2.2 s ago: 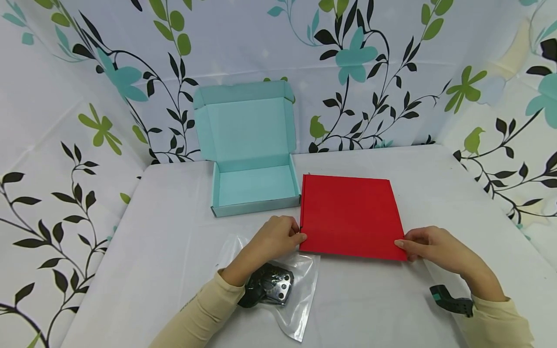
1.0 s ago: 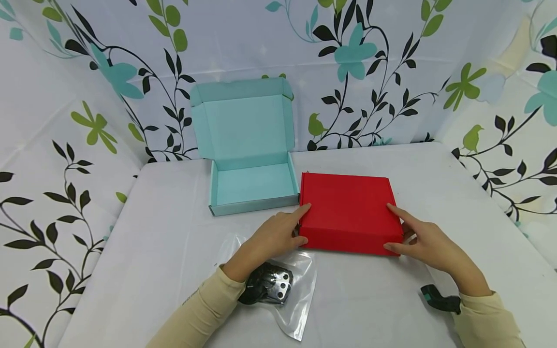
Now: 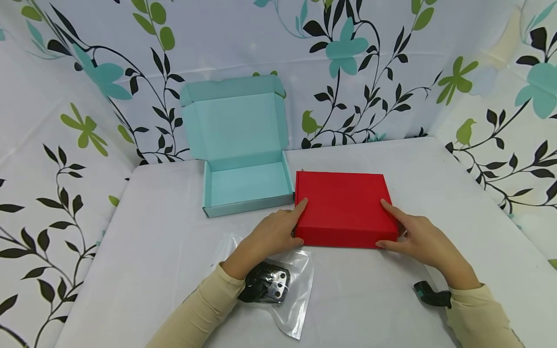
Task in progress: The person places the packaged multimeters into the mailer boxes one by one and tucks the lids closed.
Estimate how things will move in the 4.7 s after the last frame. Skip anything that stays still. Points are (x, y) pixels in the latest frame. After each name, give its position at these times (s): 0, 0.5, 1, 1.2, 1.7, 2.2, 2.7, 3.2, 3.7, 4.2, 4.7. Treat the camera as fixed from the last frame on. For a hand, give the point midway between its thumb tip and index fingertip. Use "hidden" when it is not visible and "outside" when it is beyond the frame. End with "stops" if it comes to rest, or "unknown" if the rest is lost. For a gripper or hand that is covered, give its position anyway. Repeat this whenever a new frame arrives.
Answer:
red mailer box: (345, 209) (344, 210) (344, 210) (344, 210) (344, 211) (343, 211) (344, 212) (346, 212) (359, 213) (370, 213) (381, 212)
left hand: (300, 220) (299, 221) (298, 222) (298, 222) (296, 220) (296, 220) (297, 221) (299, 222) (289, 209) (213, 199) (198, 194)
right hand: (375, 225) (375, 227) (375, 230) (375, 230) (376, 228) (375, 229) (378, 230) (379, 228) (391, 226) (402, 226) (414, 225)

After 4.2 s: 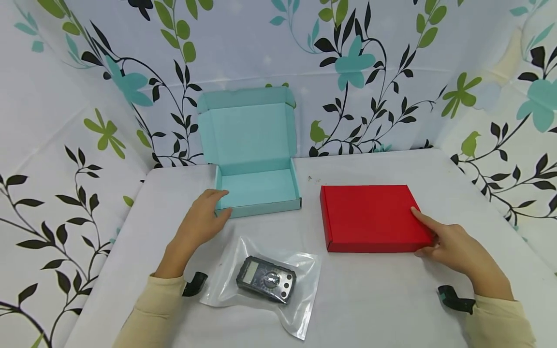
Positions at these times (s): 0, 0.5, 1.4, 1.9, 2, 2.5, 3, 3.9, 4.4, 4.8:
light teal mailer box: (254, 160) (254, 161) (254, 162) (252, 165) (252, 165) (253, 169) (255, 175) (257, 181) (260, 195) (271, 210)
multimeter in clear plastic bag: (266, 279) (266, 279) (266, 279) (266, 279) (266, 279) (265, 281) (271, 284) (275, 303) (282, 264) (285, 249)
left hand: (225, 200) (210, 197) (211, 198) (210, 202) (210, 203) (210, 209) (210, 213) (212, 216) (214, 230) (217, 248)
right hand: (408, 232) (420, 232) (362, 232) (280, 269) (273, 271) (256, 282) (265, 287) (266, 302) (276, 266) (280, 250)

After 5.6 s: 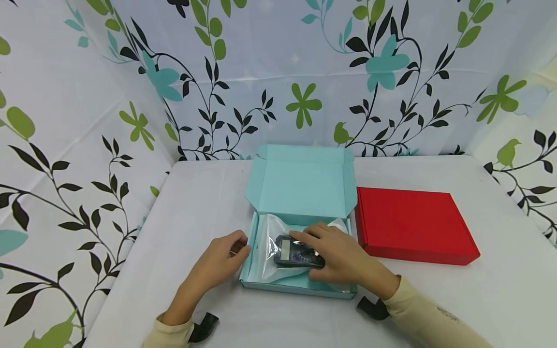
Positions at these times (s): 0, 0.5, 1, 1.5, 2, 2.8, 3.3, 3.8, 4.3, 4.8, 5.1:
left hand: (246, 248) (246, 248) (246, 239) (248, 194) (248, 193) (246, 190) (247, 191) (244, 193) stops
right hand: (295, 251) (296, 254) (299, 249) (344, 194) (347, 190) (349, 186) (352, 182) (354, 181) stops

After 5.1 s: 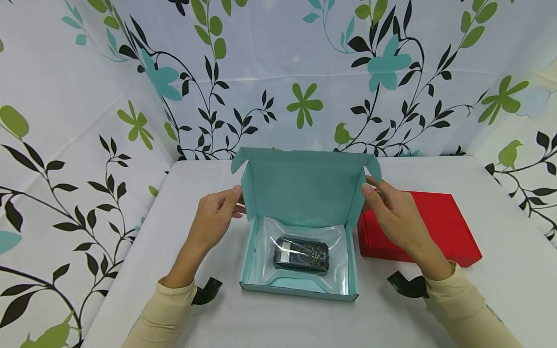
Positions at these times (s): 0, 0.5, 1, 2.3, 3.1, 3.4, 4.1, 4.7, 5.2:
light teal mailer box: (301, 222) (301, 228) (301, 230) (301, 235) (301, 239) (301, 239) (301, 242) (301, 247) (301, 248)
left hand: (241, 193) (241, 195) (241, 193) (239, 200) (237, 205) (238, 205) (236, 212) (229, 218) (228, 226)
right hand: (360, 182) (358, 188) (359, 202) (354, 209) (355, 215) (357, 217) (350, 216) (348, 227) (351, 236)

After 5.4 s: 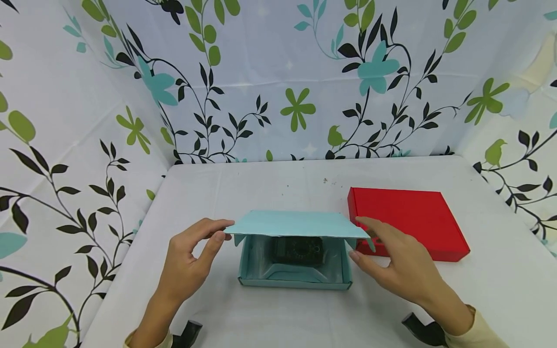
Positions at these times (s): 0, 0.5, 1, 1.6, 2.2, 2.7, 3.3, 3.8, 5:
left hand: (224, 228) (224, 236) (226, 244) (227, 253) (230, 261) (232, 267) (233, 273) (234, 274) (237, 289)
right hand: (349, 237) (358, 247) (358, 256) (357, 266) (355, 275) (353, 278) (352, 282) (351, 283) (344, 295)

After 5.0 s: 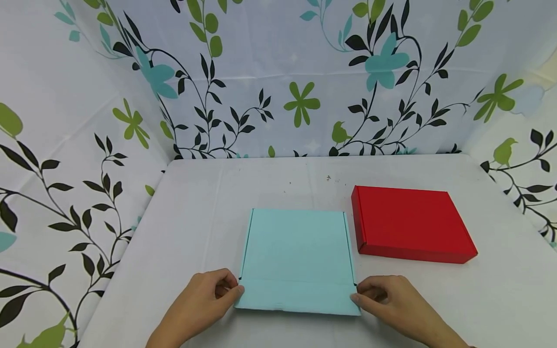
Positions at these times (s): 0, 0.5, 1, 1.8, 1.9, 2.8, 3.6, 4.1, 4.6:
left hand: (238, 290) (241, 290) (241, 290) (243, 293) (243, 292) (243, 293) (247, 270) (251, 268) (250, 266)
right hand: (348, 298) (349, 297) (348, 299) (349, 292) (348, 292) (347, 289) (338, 271) stops

